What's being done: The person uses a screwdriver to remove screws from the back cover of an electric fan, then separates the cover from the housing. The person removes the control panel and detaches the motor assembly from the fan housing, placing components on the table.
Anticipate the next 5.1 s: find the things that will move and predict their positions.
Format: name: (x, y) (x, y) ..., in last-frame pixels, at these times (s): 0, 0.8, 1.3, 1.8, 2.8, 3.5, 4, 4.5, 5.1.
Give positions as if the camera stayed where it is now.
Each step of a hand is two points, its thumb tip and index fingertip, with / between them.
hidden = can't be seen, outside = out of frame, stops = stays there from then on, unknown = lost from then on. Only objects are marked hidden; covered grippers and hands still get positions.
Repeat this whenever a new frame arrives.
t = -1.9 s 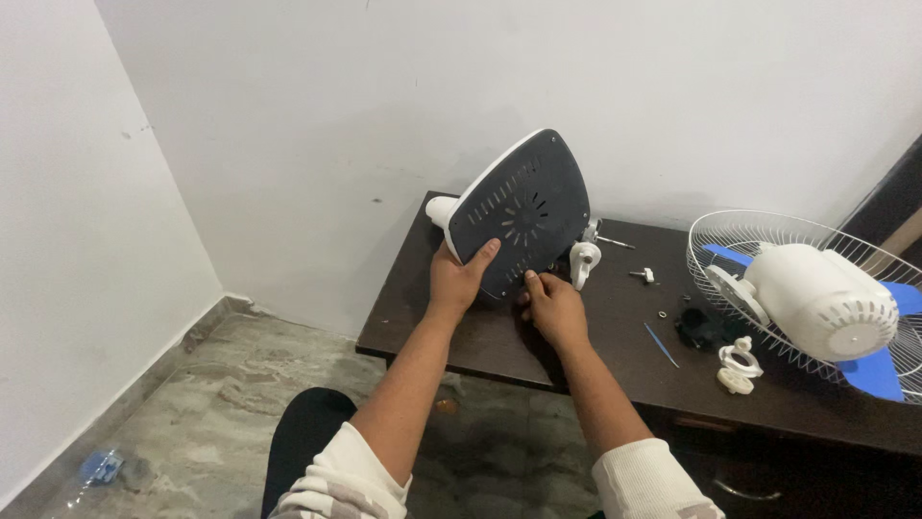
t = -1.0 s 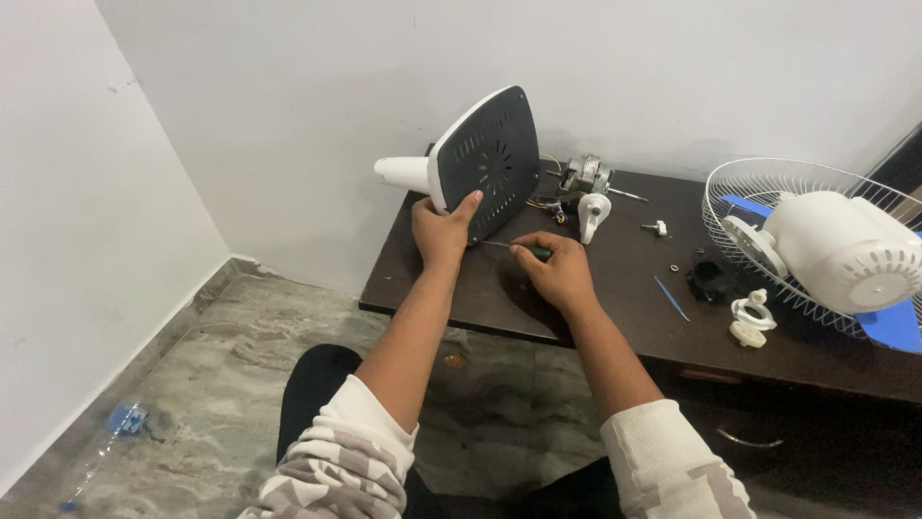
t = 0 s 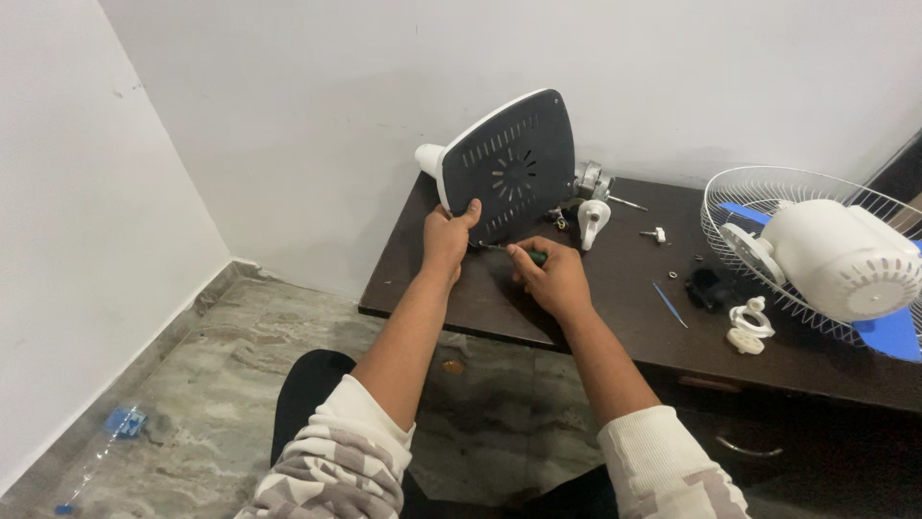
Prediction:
left hand: (476, 201)/(472, 200) (483, 205)/(474, 204) (484, 206)/(471, 207) (483, 206)/(471, 206) (484, 203)/(471, 203) (490, 204)/(476, 203) (509, 220)/(492, 209) stops
right hand: (509, 249)/(513, 253) (505, 256)/(513, 247) (500, 265)/(506, 256) (500, 270)/(502, 255) (508, 253)/(513, 247) (504, 262)/(513, 249) (505, 255)/(516, 254) (504, 262)/(516, 255) (512, 263)/(517, 251)

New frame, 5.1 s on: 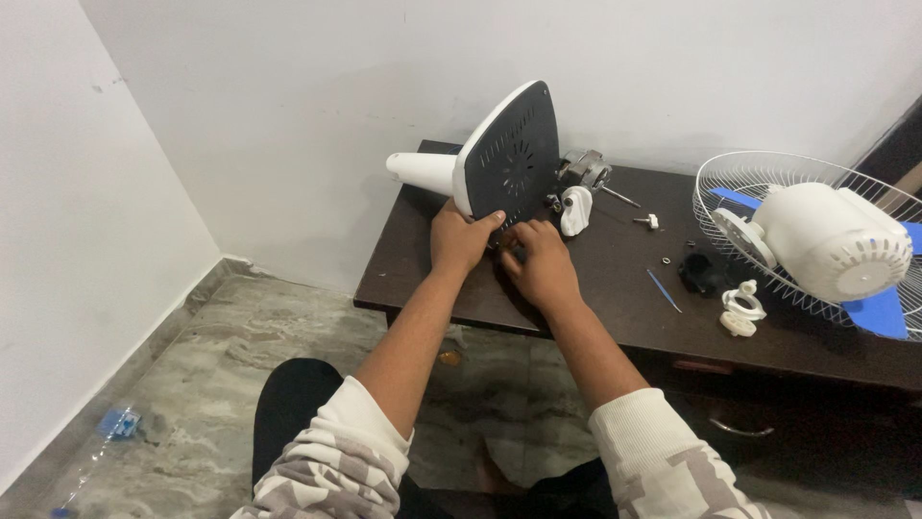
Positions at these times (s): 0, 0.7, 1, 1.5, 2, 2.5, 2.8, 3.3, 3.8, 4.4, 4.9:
white fan base with dark cover: (509, 159) (508, 162) (508, 165) (507, 163) (509, 159) (509, 161) (511, 162) (506, 160) (504, 163) (456, 167) (480, 174)
green-handled screwdriver: hidden (513, 255) (513, 255) (513, 255) (513, 255) (513, 255) (513, 255) (513, 255) (513, 255) (505, 247) (552, 227)
black plastic cap: (700, 272) (700, 272) (700, 272) (700, 272) (700, 272) (711, 262) (787, 294) (816, 334) (794, 324) stops
left hand: (499, 214)/(485, 204) (497, 215)/(481, 202) (497, 215)/(480, 202) (495, 214)/(479, 201) (498, 211)/(482, 196) (498, 211)/(482, 196) (498, 212)/(482, 199) (494, 211)/(479, 198) (492, 211)/(474, 198) (450, 190)/(426, 197) (459, 193)/(428, 177)
right hand: (506, 256)/(511, 243) (609, 222)/(606, 207) (669, 233)/(677, 228) (682, 246)/(680, 244) (725, 230)/(727, 226) (705, 275)/(716, 260) (766, 304)/(792, 294) (790, 323)/(821, 322) (783, 316)/(829, 299) (508, 261)/(523, 253) (553, 237)/(561, 236)

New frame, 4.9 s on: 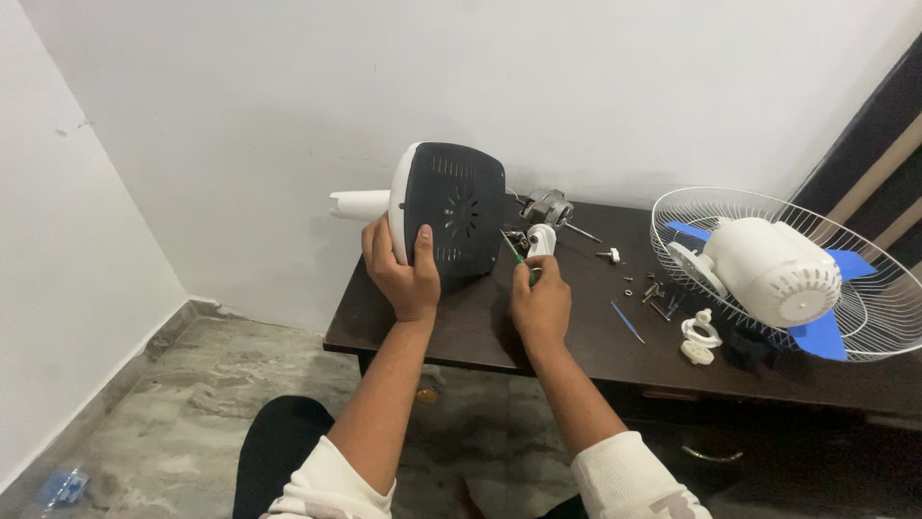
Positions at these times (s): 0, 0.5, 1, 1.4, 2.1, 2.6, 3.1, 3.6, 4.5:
green-handled screwdriver: (520, 258) (546, 254) (536, 264) (504, 282) (494, 285) stops
left hand: (427, 227)/(396, 211) (413, 180)/(383, 160) (453, 237)/(448, 240) (447, 238)/(447, 241) (445, 232)/(440, 227) (445, 234)/(440, 231) (447, 233)/(442, 228) (448, 240)/(443, 235) (451, 239)/(443, 236)
right hand: (522, 268)/(530, 266) (550, 258)/(547, 248) (526, 252)/(515, 260) (497, 271)/(483, 277) (485, 279)/(476, 280) (486, 279)/(479, 278) (489, 272)/(481, 276) (486, 274)/(495, 294) (484, 276)/(493, 287)

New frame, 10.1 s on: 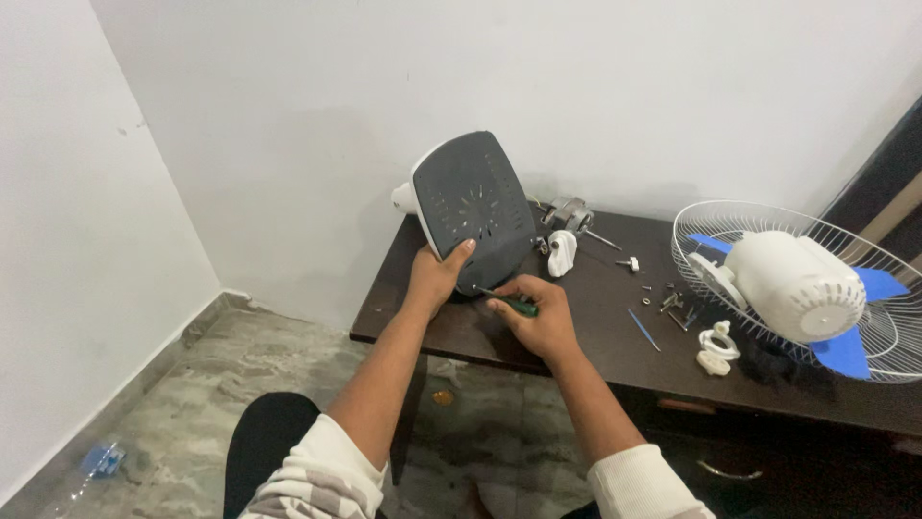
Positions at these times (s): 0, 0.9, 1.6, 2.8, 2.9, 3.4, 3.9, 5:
white fan base with dark cover: (473, 212) (471, 213) (472, 212) (490, 216) (491, 216) (501, 215) stops
left hand: (468, 244)/(462, 242) (468, 244)/(464, 244) (467, 243)/(464, 244) (488, 263)/(481, 251) (488, 263)/(483, 250) (489, 265)/(484, 252) stops

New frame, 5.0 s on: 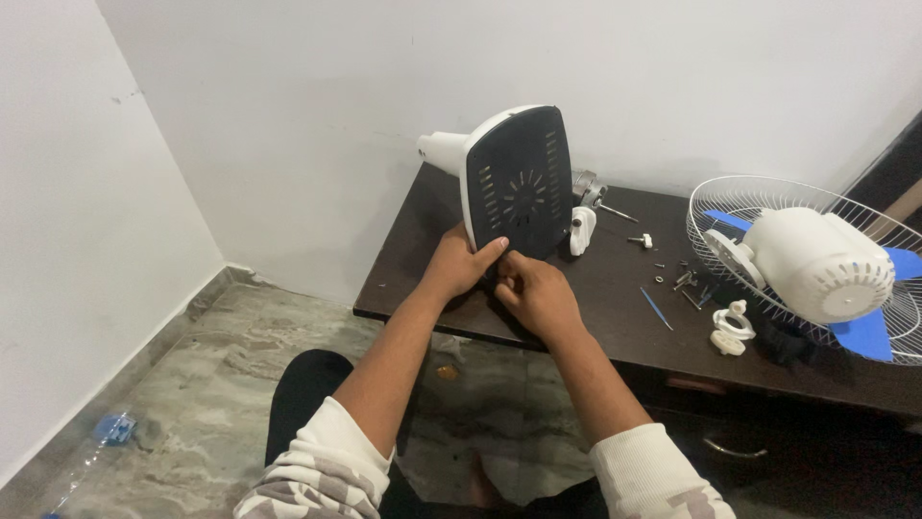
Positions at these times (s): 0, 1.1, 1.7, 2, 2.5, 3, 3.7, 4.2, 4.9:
white fan base with dark cover: (517, 190) (517, 192) (515, 192) (516, 190) (507, 193) (509, 194) (502, 187) (505, 188) (480, 198)
left hand: (502, 241)/(495, 233) (504, 242)/(495, 226) (504, 242)/(496, 230) (502, 243)/(495, 235) (500, 238)/(491, 225) (502, 241)/(491, 229) (502, 236)/(488, 228) (496, 231)/(465, 211) (436, 209)/(399, 195)
right hand: (501, 285)/(508, 277) (499, 286)/(510, 273) (499, 286)/(511, 272) (497, 286)/(510, 269) (509, 280)/(510, 266) (531, 259)/(532, 249) (682, 267)/(681, 270) (659, 250)/(648, 255) (541, 284)/(539, 291)

